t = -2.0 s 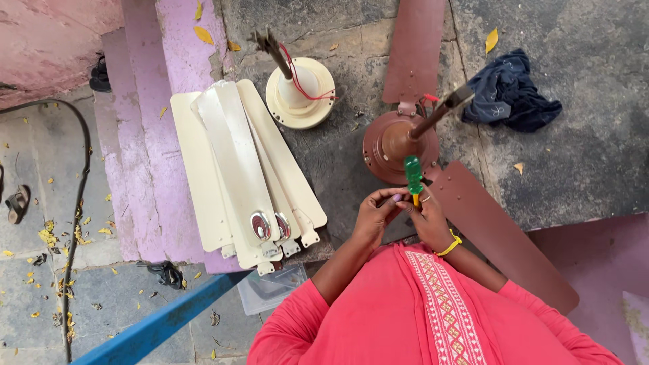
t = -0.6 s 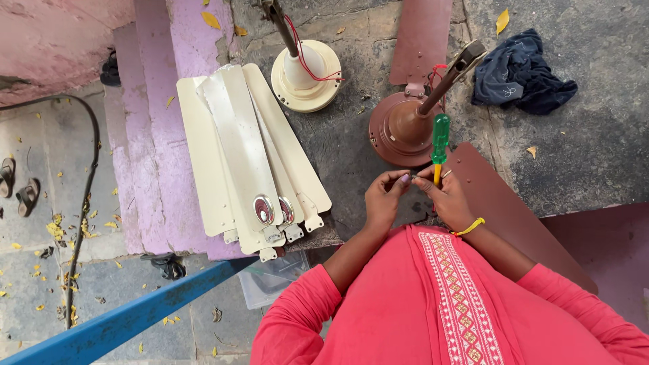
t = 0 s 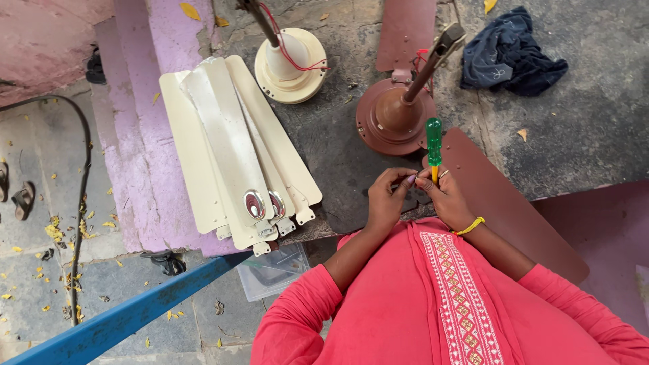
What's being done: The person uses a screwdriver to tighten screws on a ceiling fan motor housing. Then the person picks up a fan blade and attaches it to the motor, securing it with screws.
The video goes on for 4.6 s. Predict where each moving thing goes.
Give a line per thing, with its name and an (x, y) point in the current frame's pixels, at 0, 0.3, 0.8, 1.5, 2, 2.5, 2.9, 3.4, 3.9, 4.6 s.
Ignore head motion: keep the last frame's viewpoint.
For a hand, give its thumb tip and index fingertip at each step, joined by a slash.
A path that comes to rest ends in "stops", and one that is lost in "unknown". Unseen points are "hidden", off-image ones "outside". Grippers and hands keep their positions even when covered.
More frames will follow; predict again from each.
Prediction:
green and yellow screwdriver: (434, 155) (453, 158) (470, 147) (466, 141) (459, 142) (443, 138) (460, 134) (476, 128) (478, 131) (479, 134)
brown ceiling fan with blades: (396, 116) (396, 116) (396, 116) (406, 121) (406, 123) stops
left hand: (412, 178)/(412, 172) (428, 184)/(431, 175) (446, 173)/(446, 165) (412, 167)/(425, 149) (413, 168)/(426, 151) (412, 171)/(424, 156) (417, 167)/(424, 153) (422, 164)/(421, 155) stops
right hand: (419, 180)/(420, 180) (434, 184)/(438, 177) (452, 170)/(454, 170) (448, 162)/(452, 163) (442, 162)/(447, 162) (431, 157)/(436, 158) (445, 154)/(451, 156) (462, 147)/(469, 145) (464, 150)/(471, 150) (464, 152)/(471, 154)

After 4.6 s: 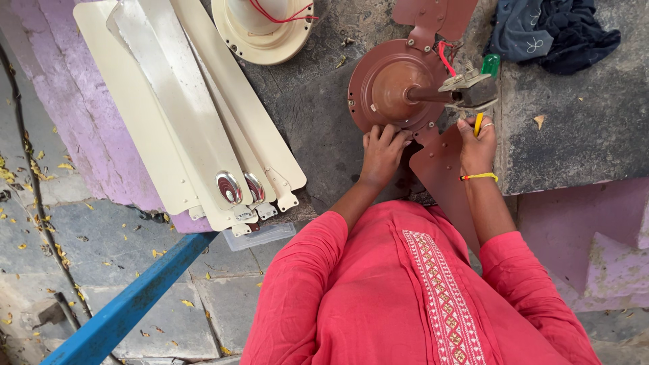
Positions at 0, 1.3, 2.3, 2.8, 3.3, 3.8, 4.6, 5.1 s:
green and yellow screwdriver: (484, 99) (435, 108) (487, 128) (472, 139) (465, 138) (452, 140) (454, 143) (444, 148)
right hand: (460, 121)/(468, 124) (417, 129)/(425, 135) (469, 139)/(477, 133) (450, 140)/(454, 134) (440, 139)/(443, 133) (427, 143)/(435, 136) (429, 143)/(434, 136) (433, 148)/(426, 141)

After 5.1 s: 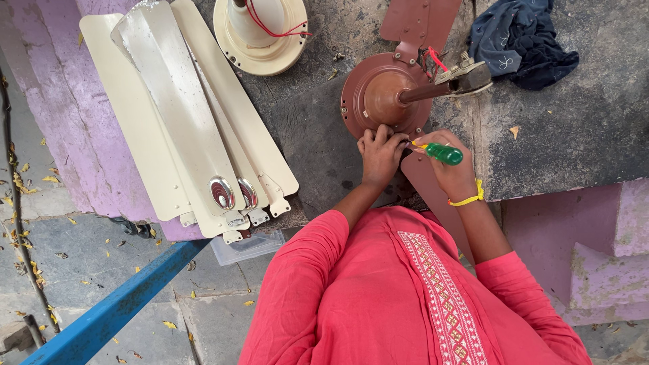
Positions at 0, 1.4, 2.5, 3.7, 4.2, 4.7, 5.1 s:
green and yellow screwdriver: (436, 151) (440, 151) (448, 139) (445, 141) (449, 147) (447, 158) (449, 152)

